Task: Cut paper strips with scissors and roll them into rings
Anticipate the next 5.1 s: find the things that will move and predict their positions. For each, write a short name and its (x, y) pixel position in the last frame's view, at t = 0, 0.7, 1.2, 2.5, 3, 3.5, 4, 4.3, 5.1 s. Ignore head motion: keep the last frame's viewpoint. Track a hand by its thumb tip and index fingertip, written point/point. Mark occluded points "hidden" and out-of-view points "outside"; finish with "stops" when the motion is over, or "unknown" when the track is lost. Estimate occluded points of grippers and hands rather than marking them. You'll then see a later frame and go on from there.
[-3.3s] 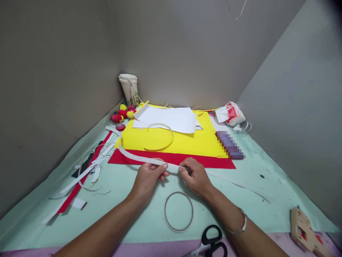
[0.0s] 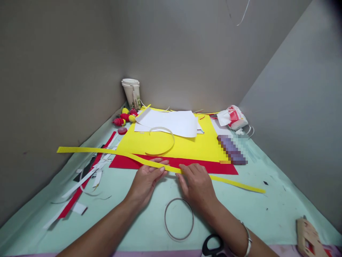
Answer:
long yellow paper strip with white back: (172, 169) (174, 169) (174, 171) (178, 174) (182, 175) (189, 174) stops
left hand: (166, 167)/(161, 159) (162, 165)/(161, 160) (162, 165)/(162, 161) (165, 167)/(166, 162) (155, 162)/(155, 157) (140, 152)/(141, 150) (133, 151)/(134, 148) (133, 150)/(135, 149) (149, 157)/(147, 152)

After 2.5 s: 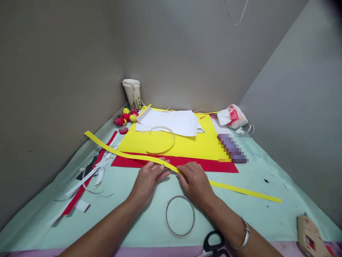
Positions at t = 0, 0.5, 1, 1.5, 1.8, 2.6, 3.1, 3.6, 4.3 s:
long yellow paper strip with white back: (178, 171) (183, 172) (190, 171) (189, 171) (189, 171) (191, 171) (191, 171) (189, 174) (189, 175)
left hand: (166, 165)/(166, 160) (156, 160)/(156, 155) (141, 150)/(143, 148) (134, 149)/(136, 147) (134, 148)/(136, 148) (150, 155)/(148, 150) (149, 153)/(148, 156) (151, 153)/(151, 154) (152, 153)/(152, 157)
right hand: (180, 174)/(177, 171) (180, 174)/(178, 166) (182, 171)/(180, 168) (184, 171)/(182, 167) (184, 171)/(181, 167) (184, 171)/(182, 165) (184, 171)/(182, 166) (181, 174)/(180, 171) (181, 175)/(181, 171)

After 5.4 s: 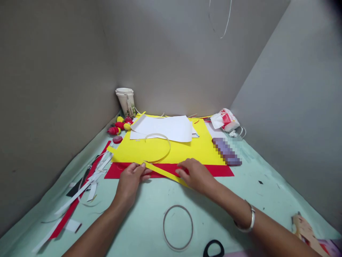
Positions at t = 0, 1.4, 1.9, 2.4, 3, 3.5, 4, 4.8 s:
long yellow paper strip with white back: (184, 183) (180, 183) (176, 182) (178, 181) (178, 182) (177, 184) (182, 184) (181, 189)
white-backed colored paper sheets: (163, 128) (157, 124) (160, 125) (147, 121) (151, 122) (159, 126) stops
right hand: (180, 168)/(179, 169) (187, 107)/(180, 115) (175, 124)/(177, 122) (162, 130)/(163, 127) (164, 122)/(167, 114) (180, 120)/(187, 117) (172, 151)/(172, 147) (170, 174)/(168, 170)

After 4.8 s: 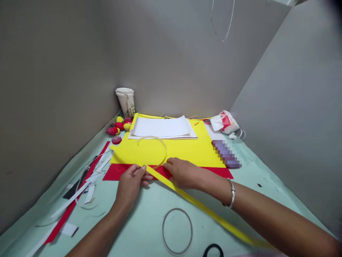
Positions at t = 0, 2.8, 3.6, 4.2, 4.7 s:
long yellow paper strip with white back: (181, 192) (182, 196) (177, 192) (182, 194) (175, 200)
black-handled scissors: (213, 252) outside (177, 210) (189, 167) (173, 182)
closed paper ring: (177, 231) (177, 231) (172, 241) (185, 147) (182, 147)
left hand: (148, 165)/(146, 172) (145, 165)/(142, 168) (145, 166)/(142, 168) (145, 166)/(141, 165) (148, 155)/(145, 154)
right hand: (170, 176)/(168, 173) outside (185, 211)/(186, 210) (186, 162)/(188, 164) (165, 184)/(170, 183)

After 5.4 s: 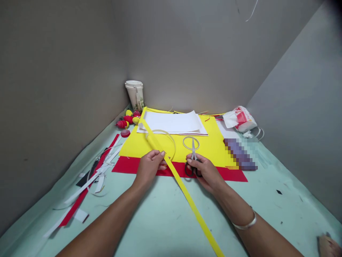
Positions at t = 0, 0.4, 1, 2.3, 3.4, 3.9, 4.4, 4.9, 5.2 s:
black-handled scissors: (193, 158) (191, 158) (186, 158) (182, 167) (185, 164) (180, 172) stops
left hand: (167, 152)/(165, 156) (173, 156)/(170, 161) (168, 154)/(165, 157) (167, 155)/(164, 157) (168, 158)/(168, 153) (168, 157)/(166, 152) (170, 158)/(168, 153) stops
right hand: (187, 161)/(187, 158) (190, 155)/(185, 154) (192, 157)/(181, 155) (181, 172)/(178, 165) (183, 168)/(181, 161) (180, 179)/(176, 169) (178, 180)/(174, 167) (179, 180)/(173, 167) (182, 179)/(174, 166)

